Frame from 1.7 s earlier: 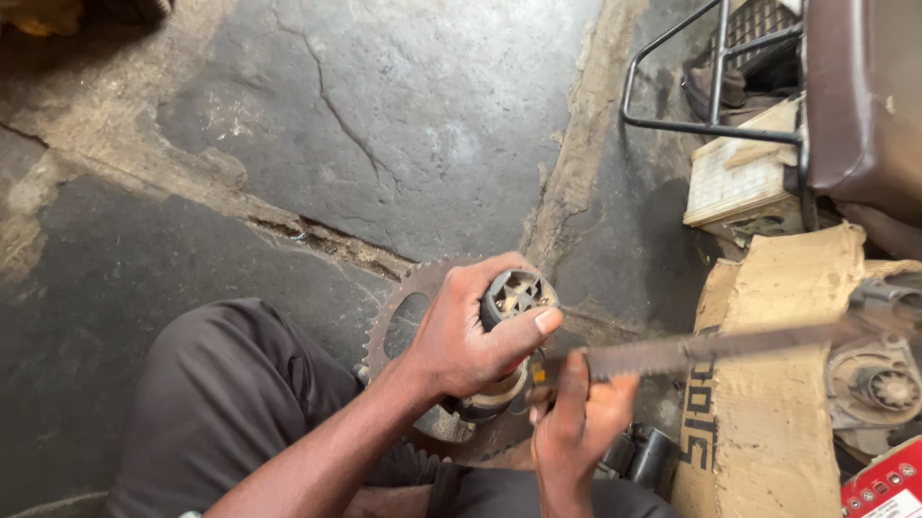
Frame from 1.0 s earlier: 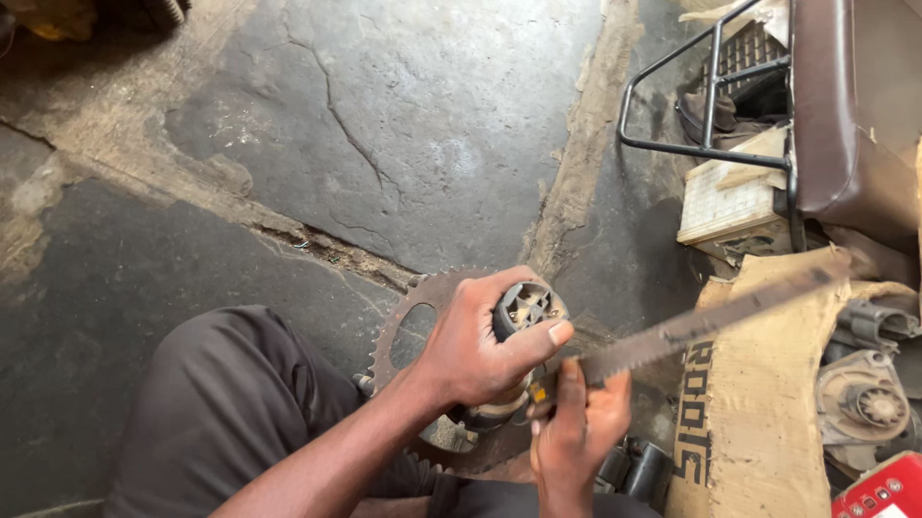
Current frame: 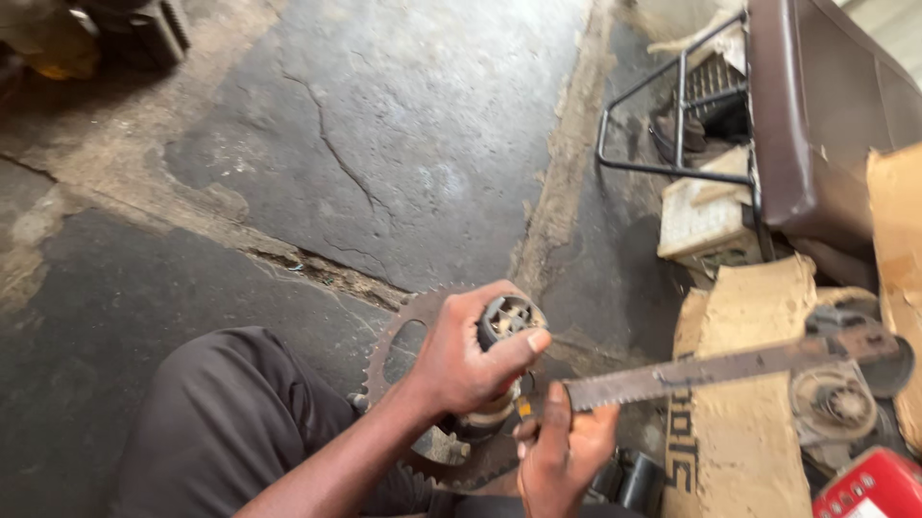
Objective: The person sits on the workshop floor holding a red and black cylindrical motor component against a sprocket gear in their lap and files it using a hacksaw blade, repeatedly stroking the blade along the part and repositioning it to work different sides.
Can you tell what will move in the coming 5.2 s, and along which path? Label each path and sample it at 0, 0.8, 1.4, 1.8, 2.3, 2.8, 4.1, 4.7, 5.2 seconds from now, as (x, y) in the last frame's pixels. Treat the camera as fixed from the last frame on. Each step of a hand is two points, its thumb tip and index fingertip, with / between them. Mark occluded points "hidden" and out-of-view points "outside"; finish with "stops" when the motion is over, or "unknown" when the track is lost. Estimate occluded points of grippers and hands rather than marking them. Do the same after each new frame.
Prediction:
hacksaw blade: (709, 371) (714, 385) (699, 367) (698, 361) (651, 350) (689, 368) (709, 357) (698, 381) (695, 324)
left hand: (543, 336)/(530, 332) (542, 340)/(530, 335) (540, 336)/(529, 334) (541, 339)/(530, 334) (555, 336)/(541, 330) (547, 340)/(534, 336) (554, 341)/(539, 337) (550, 358)/(536, 344) (543, 363)/(532, 349)
right hand: (558, 382)/(573, 372) (560, 385)/(585, 374) (560, 378)/(581, 367) (558, 377)/(580, 364) (560, 371)/(592, 350) (560, 378)/(586, 363) (564, 380)/(586, 367) (609, 404)/(607, 399) (564, 377)/(564, 371)

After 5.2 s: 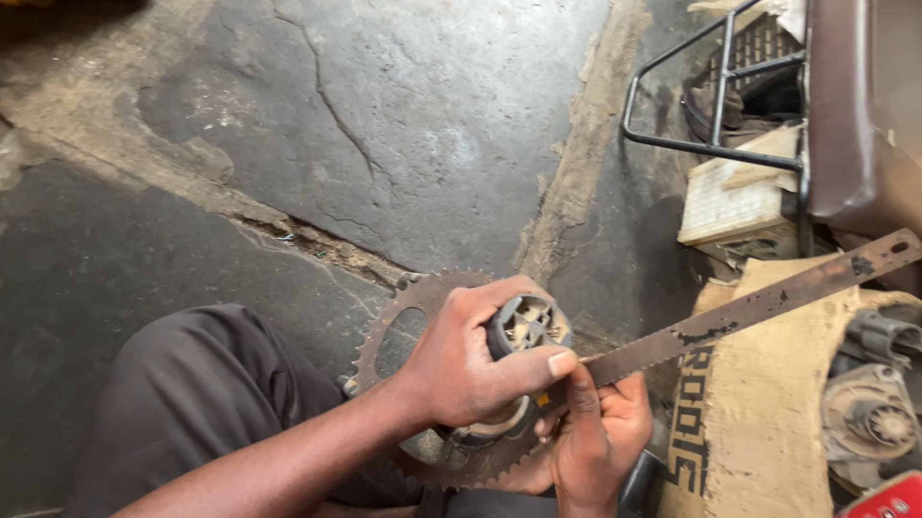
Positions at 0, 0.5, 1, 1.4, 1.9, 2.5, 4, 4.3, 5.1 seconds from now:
hacksaw blade: (728, 319) (707, 322) (735, 320) (742, 333) (740, 337) (724, 312) (695, 317) (674, 311) (706, 339)
left hand: (561, 358)/(548, 339) (560, 352)/(547, 337) (561, 350)/(546, 333) (562, 347)/(547, 333) (566, 348)/(548, 333) (567, 346)/(550, 331) (563, 340)/(547, 326) stops
right hand: (577, 367)/(576, 360) (574, 364)/(579, 346) (568, 372)/(584, 357) (569, 370)/(582, 357) (573, 374)/(598, 351) (576, 363)/(593, 345) (570, 361)/(582, 342) (561, 362)/(574, 342) (571, 364)/(588, 350)

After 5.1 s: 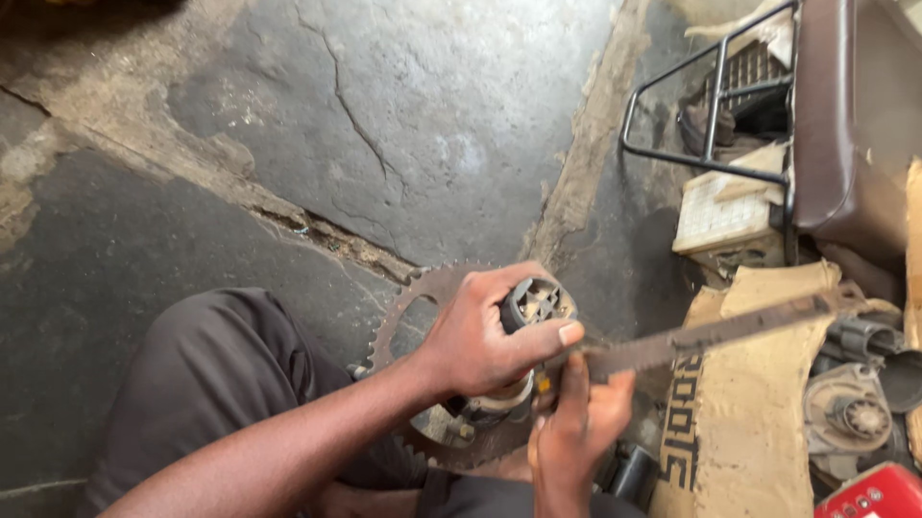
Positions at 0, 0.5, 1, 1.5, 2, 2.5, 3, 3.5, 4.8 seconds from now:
hacksaw blade: (699, 340) (706, 335) (714, 378) (714, 373) (733, 383) (733, 376) (734, 349) (738, 320) (753, 339)
left hand: (569, 330)/(553, 319) (572, 336)/(556, 322) (572, 352)/(555, 333) (568, 339)/(551, 321) (568, 334)/(552, 314) (571, 336)/(555, 319) (570, 339)/(554, 319) (571, 333)/(553, 310) (573, 327)/(554, 313)
right hand: (571, 361)/(587, 349) (574, 366)/(590, 356) (609, 392)/(615, 381) (567, 387)/(580, 377) (573, 383)/(597, 370) (577, 380)/(599, 367) (577, 371)/(600, 356) (576, 360)/(597, 346) (581, 357)/(605, 334)

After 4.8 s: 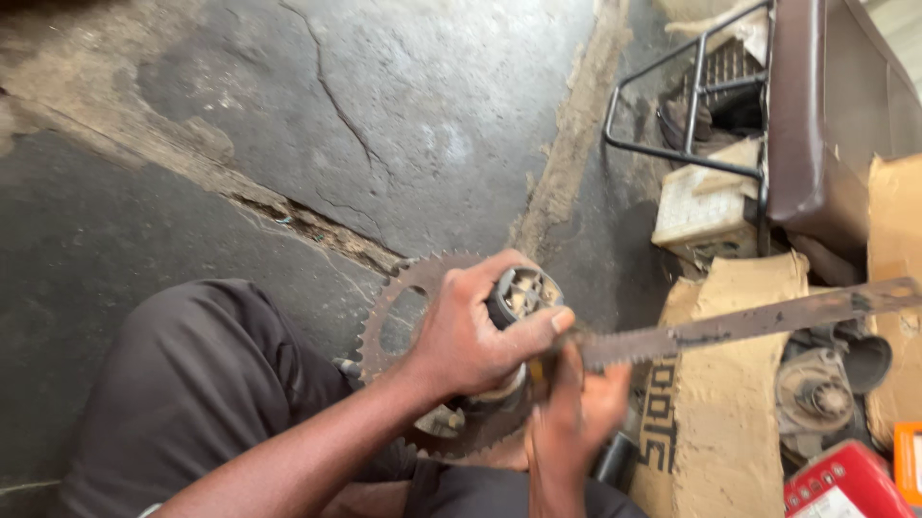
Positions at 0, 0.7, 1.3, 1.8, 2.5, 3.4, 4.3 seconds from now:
hacksaw blade: (729, 327) (716, 329) (704, 342) (705, 374) (702, 320) (704, 322) (718, 305)
left hand: (560, 317)/(541, 303) (562, 316)/(541, 297) (553, 317)/(531, 297) (551, 327)/(523, 300) (548, 314)/(521, 297) (550, 315)/(526, 292) (556, 316)/(530, 292)
right hand: (565, 347)/(588, 324) (564, 350)/(580, 336) (560, 361)/(576, 352) (601, 366)/(609, 362) (566, 348)/(574, 337) (561, 354)/(572, 347) (570, 346)/(578, 337)

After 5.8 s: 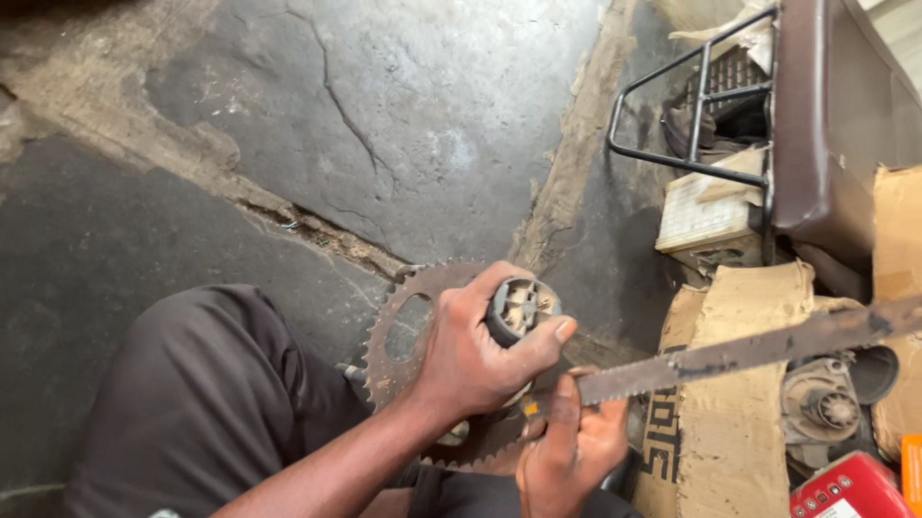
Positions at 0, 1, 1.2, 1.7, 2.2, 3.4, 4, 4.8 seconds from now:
hacksaw blade: (728, 358) (715, 362) (721, 371) (715, 372) (722, 385) (728, 384) (737, 370) (728, 382)
left hand: (564, 325)/(536, 304) (576, 324)/(544, 306) (573, 321)/(541, 304) (573, 326)/(543, 306) (575, 329)/(544, 311) (572, 344)/(542, 318) (578, 328)/(546, 310) (582, 332)/(551, 308)
right hand: (570, 373)/(578, 365) (583, 360)/(595, 356) (581, 370)/(598, 363) (581, 376)/(600, 364) (594, 384)/(604, 376) (582, 390)/(601, 378) (584, 374)/(601, 363) (583, 374)/(603, 359)

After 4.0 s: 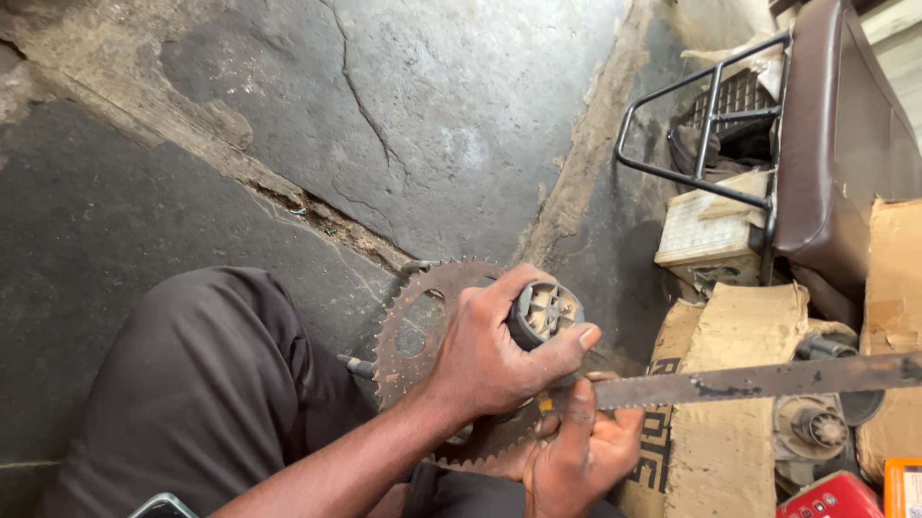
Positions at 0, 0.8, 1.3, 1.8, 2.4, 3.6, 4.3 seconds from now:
red and black cylindrical motor component: (542, 332) (544, 333) (539, 331) (534, 337) (512, 341) (516, 335) (539, 330)
hacksaw blade: (735, 384) (728, 395) (725, 392) (739, 379) (699, 344) (698, 363) (730, 352)
left hand: (589, 333)/(556, 313) (593, 337)/(561, 311) (591, 330)/(556, 307) (587, 336)/(546, 300) (565, 342)/(525, 305) (567, 344)/(534, 322) (592, 339)/(551, 326)
right hand: (584, 379)/(601, 369) (585, 379)/(605, 366) (569, 392)/(583, 383) (607, 369)/(617, 367) (586, 367)/(589, 358) (574, 367)/(583, 358) (596, 358)/(597, 352)

